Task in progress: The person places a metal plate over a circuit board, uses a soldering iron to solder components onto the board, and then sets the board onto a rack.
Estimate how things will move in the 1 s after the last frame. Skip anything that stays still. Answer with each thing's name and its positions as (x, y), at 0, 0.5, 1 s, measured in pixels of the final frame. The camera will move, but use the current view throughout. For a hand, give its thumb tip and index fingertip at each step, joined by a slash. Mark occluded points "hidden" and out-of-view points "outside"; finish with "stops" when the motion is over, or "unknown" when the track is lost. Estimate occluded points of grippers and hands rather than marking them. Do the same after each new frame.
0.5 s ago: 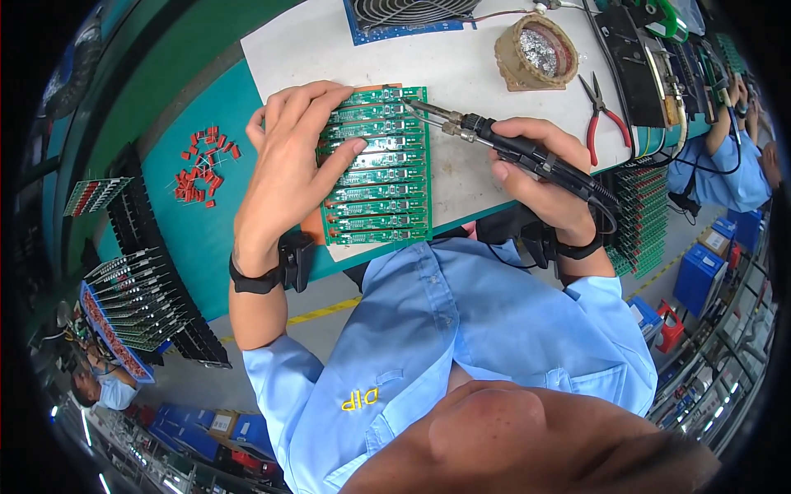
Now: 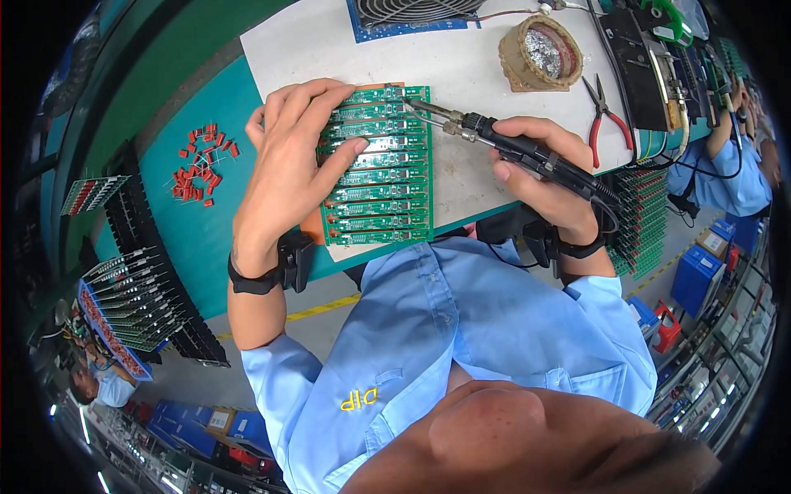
green circuit board panel: (377, 167) (376, 165) (365, 182)
black soldering iron: (515, 149) (546, 145) (586, 120)
left hand: (354, 145)/(351, 94) (353, 142)/(338, 89) (333, 143)/(318, 110)
right hand: (496, 169)/(493, 127) (525, 171)/(530, 129) (587, 142)/(593, 107)

